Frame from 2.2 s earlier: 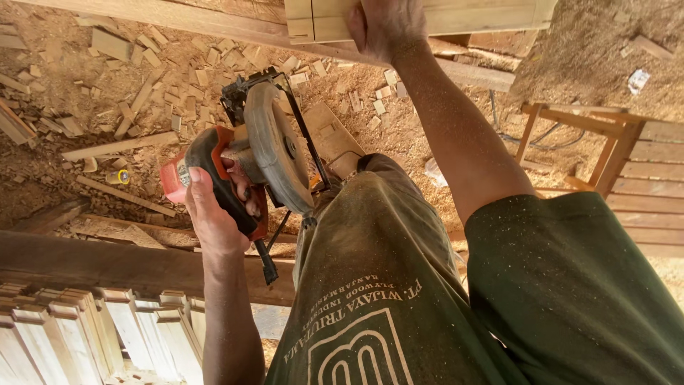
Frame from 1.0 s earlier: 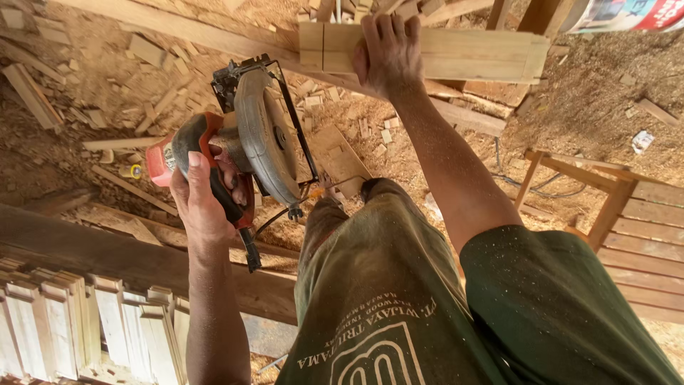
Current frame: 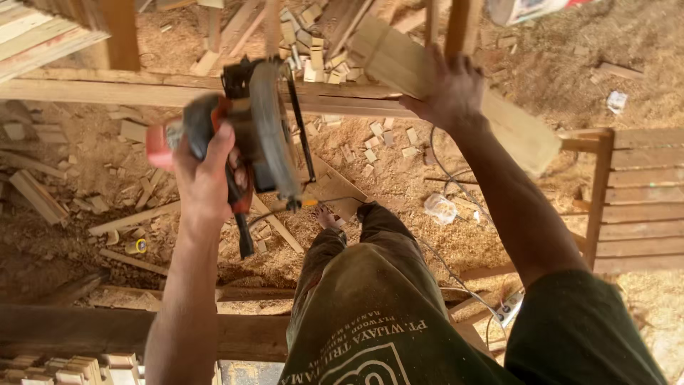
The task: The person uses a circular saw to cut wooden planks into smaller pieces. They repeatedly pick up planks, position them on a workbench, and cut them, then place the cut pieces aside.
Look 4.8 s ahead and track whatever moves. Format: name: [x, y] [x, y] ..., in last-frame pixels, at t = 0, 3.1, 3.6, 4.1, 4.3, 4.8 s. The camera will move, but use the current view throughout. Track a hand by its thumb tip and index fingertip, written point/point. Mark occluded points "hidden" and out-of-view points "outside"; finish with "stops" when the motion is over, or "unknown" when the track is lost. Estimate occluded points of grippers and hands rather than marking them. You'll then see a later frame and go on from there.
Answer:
red and grey circular saw: [235, 139] hidden hidden [386, 15] [386, 15] [401, 21]
pale plank with grooved ends: [454, 96] hidden hidden [553, 123] [511, 70] [521, 74]
short wide brown board: [333, 190] [344, 226] [354, 229] [324, 216] [341, 190] [341, 190]
left hand: [230, 130]/[233, 129] [306, 225]/[310, 239] [326, 244]/[321, 253] [297, 225]/[291, 229] [260, 182]/[259, 181] outside

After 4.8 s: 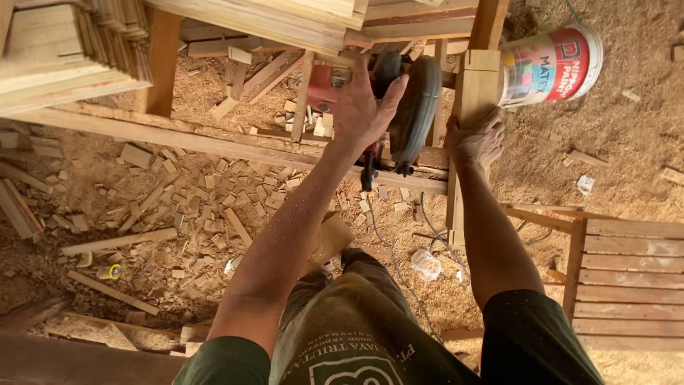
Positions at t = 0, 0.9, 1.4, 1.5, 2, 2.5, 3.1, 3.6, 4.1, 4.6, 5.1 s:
red and grey circular saw: [387, 98] [388, 104] [380, 120] [379, 123] [388, 114] [325, 151] [252, 234] [271, 200] [282, 184] [278, 181] [281, 174]
pale plank with grooved ends: [470, 144] [467, 145] [449, 142] [447, 143] [455, 136] [458, 124] [386, 128] [379, 122] [384, 120] stops
left hand: [399, 78]/[364, 48] [403, 83]/[387, 82] unknown
right hand: [450, 117]/[504, 106] [448, 121]/[502, 110] [438, 115]/[490, 107] [438, 119]/[488, 110] [443, 116]/[489, 104] [442, 107]/[489, 93] [360, 156]/[345, 113] [328, 158]/[322, 114] [324, 155]/[324, 121] stops

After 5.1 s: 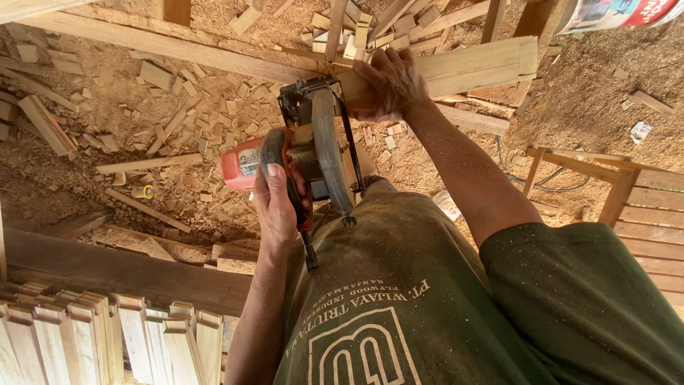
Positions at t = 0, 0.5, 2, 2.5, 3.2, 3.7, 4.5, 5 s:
red and grey circular saw: [299, 155] [299, 153] [296, 155] [297, 157] [267, 223] [279, 237] [290, 245] [296, 242]
pale plank with grooved ends: [433, 75] [431, 73] [431, 76] [429, 75] [423, 78] [438, 85] [445, 93] [449, 87]
left hand: [273, 165]/[286, 151] [264, 156]/[286, 138] [269, 162]/[288, 164] [265, 159]/[287, 148] [224, 227]/[251, 219] [247, 229]/[269, 225] [254, 229]/[271, 225] [261, 225]/[283, 222]
right hand: [354, 115]/[356, 70] [353, 117]/[352, 69] [351, 113]/[355, 70] [352, 118]/[355, 73] [313, 137]/[310, 79] [329, 124]/[321, 84] [346, 131]/[342, 93] [364, 127]/[362, 78]

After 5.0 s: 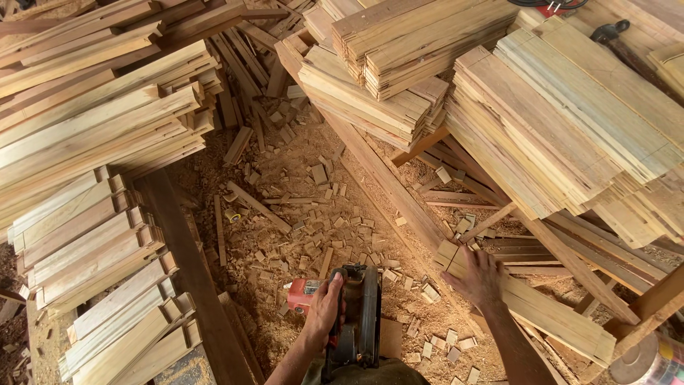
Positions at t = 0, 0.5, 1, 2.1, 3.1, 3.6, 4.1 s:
red and grey circular saw: [344, 310] [349, 317] [347, 318] [331, 309] [323, 307] [334, 301] [340, 310]
pale plank with grooved ends: [526, 303] [527, 297] [527, 301] [487, 340] [509, 335] [554, 368] [561, 366]
left hand: [337, 277]/[343, 287] [340, 282]/[344, 296] [337, 283]/[337, 294] [324, 274]/[327, 294] [313, 272]/[319, 289] [326, 264]/[316, 278] [332, 273]/[336, 292]
right hand: [441, 276]/[464, 245] [473, 292]/[498, 254] [480, 296]/[497, 257] [511, 350]/[466, 319] [498, 327]/[509, 306] [535, 352]/[555, 355] [574, 373]/[537, 331]

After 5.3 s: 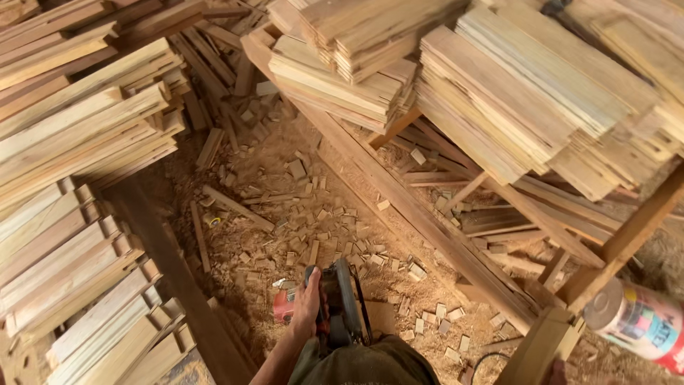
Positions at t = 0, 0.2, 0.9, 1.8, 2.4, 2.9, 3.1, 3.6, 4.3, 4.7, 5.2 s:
red and grey circular saw: [327, 306] [318, 306] [317, 288] [312, 286] [316, 295] [314, 304] [310, 305] [312, 323] [312, 322] [314, 330] [288, 341]
pale plank with grooved ends: [537, 358] [549, 357] [494, 370] [526, 363] [529, 336] [528, 263] [507, 251] [474, 264] [431, 262] [405, 271] [379, 239]
left hand: [314, 273]/[314, 277] [309, 274]/[317, 294] [296, 256]/[305, 260] [288, 263]/[295, 273] [291, 265]/[302, 275] [290, 271]/[288, 270] [290, 277]/[295, 286] [290, 291]/[302, 305] [290, 296]/[298, 310] [292, 302]/[302, 316] [271, 311]/[277, 322]
right hand: [578, 317]/[571, 310] [597, 303]/[586, 291] [537, 327]/[518, 319] [573, 347]/[551, 325] [577, 336]/[516, 308] [604, 287]/[588, 250] [571, 279]/[560, 249] [501, 246]/[485, 237] [430, 260]/[420, 257] [410, 298]/[411, 293] [386, 258]/[400, 242]

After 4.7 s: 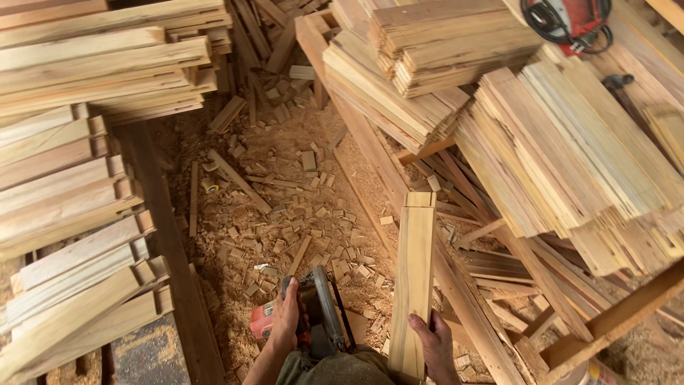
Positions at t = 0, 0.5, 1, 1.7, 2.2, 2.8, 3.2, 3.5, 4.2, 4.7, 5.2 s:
red and grey circular saw: [306, 314] [279, 319] [276, 305] [285, 307] [283, 310] [304, 320] [304, 320] [303, 318] [291, 313] [291, 307] [291, 297]
pale plank with grooved ends: [413, 287] [396, 246] [343, 211] [72, 285] [156, 344] [156, 344] [156, 344] [156, 344] [156, 344] [156, 344] hidden
pinkish-brown plank: [543, 141] [543, 141] [543, 141] [543, 141] [543, 141] [543, 141] [543, 141] [543, 141] [534, 130] [525, 129] [481, 236]
left hand: [293, 282]/[298, 297] [271, 286]/[272, 295] [272, 276]/[279, 287] [280, 282]/[284, 285] [277, 282]/[288, 285] [290, 286]/[293, 303] [288, 288]/[281, 303] [286, 287]/[295, 302] [275, 285]/[281, 301] [276, 277]/[275, 292] [278, 267]/[282, 279]
right hand: [411, 316]/[411, 309] [398, 269]/[414, 255] [353, 225]/[363, 212] [134, 289]/[127, 253] [302, 241]/[305, 224] [547, 224]/[563, 218] [610, 183]/[637, 193] [604, 175]/[609, 172] [537, 191]/[585, 163] [527, 195]/[576, 173] [492, 303]/[527, 286]

